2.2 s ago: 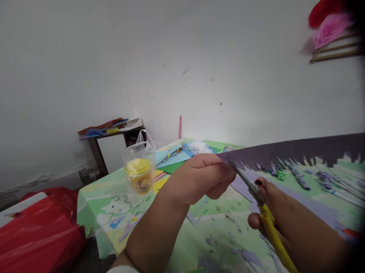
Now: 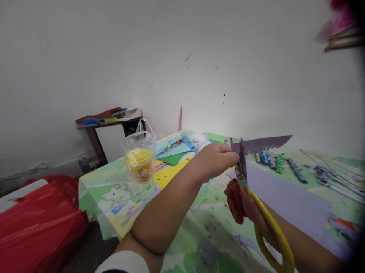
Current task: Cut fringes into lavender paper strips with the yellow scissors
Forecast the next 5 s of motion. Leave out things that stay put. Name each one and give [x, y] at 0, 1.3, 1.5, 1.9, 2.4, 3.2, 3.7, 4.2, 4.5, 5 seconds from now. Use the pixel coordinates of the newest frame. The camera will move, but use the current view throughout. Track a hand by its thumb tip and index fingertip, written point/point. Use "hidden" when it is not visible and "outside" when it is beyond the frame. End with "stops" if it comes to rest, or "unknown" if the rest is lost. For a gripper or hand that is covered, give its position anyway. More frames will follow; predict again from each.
fringed lavender paper strip: [261, 144] [266, 144] [265, 144] [272, 144] [267, 137] [261, 140] [263, 140] [285, 142] [302, 144] [273, 136]
left hand: [233, 160]/[223, 164] [236, 161]/[226, 165] [235, 161]/[227, 166] [237, 164]/[230, 167] [237, 159]/[230, 167] [234, 159]/[224, 163] [236, 161]/[224, 164] [240, 163]/[235, 170] [238, 163]/[234, 170] [235, 158]/[225, 165]

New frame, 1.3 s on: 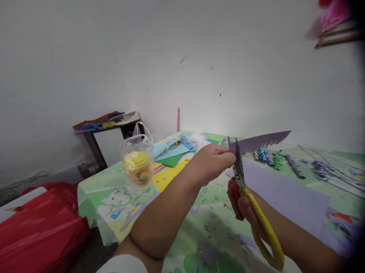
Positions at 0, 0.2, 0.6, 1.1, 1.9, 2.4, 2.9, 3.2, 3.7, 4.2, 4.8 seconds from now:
fringed lavender paper strip: [258, 142] [258, 142] [264, 142] [259, 135] [254, 139] [256, 138] [276, 139] [291, 141] [264, 135] [259, 137] [281, 140]
left hand: [231, 161]/[221, 164] [230, 161]/[222, 165] [231, 163]/[225, 166] [231, 159]/[224, 167] [229, 159]/[219, 163] [231, 160]/[219, 163] [234, 162]/[230, 170] [233, 162]/[228, 170] [229, 158]/[219, 165] [230, 158]/[221, 165] [234, 161]/[227, 166]

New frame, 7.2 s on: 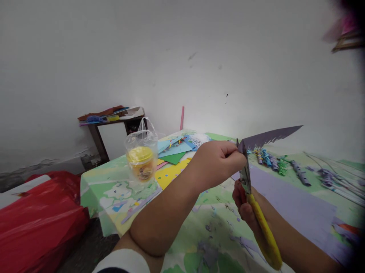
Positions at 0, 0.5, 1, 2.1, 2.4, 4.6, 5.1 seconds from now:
yellow and red handled scissors: [251, 197] [251, 198] [250, 197] [252, 200] [251, 199] hidden [328, 192]
fringed lavender paper strip: [270, 136] [288, 140] [282, 138] [308, 146] [278, 129] hidden [282, 168]
left hand: [237, 159]/[225, 166] [242, 161]/[232, 169] [243, 159]/[231, 168] [248, 164]/[240, 174] [235, 154]/[223, 162] [264, 167]/[275, 140] [275, 201]/[298, 175]

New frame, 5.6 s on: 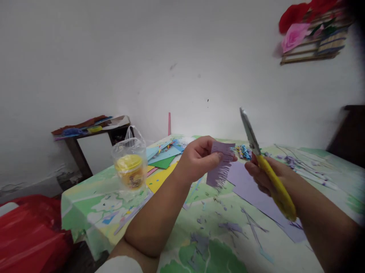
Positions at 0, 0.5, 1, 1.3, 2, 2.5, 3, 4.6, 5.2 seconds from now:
yellow and red handled scissors: [280, 169] [288, 170] [297, 171] [304, 170] [287, 181] [278, 184] [278, 189] hidden [283, 192]
fringed lavender paper strip: [221, 164] [222, 170] [227, 173] [227, 172] [225, 161] [219, 167] stops
left hand: [224, 155]/[223, 152] [231, 155]/[230, 155] [239, 157]/[227, 154] [238, 160]/[234, 147] [238, 157]/[233, 151] [234, 161]/[233, 160] [228, 165]/[231, 165] [232, 160]/[233, 162] [233, 167]/[233, 168]

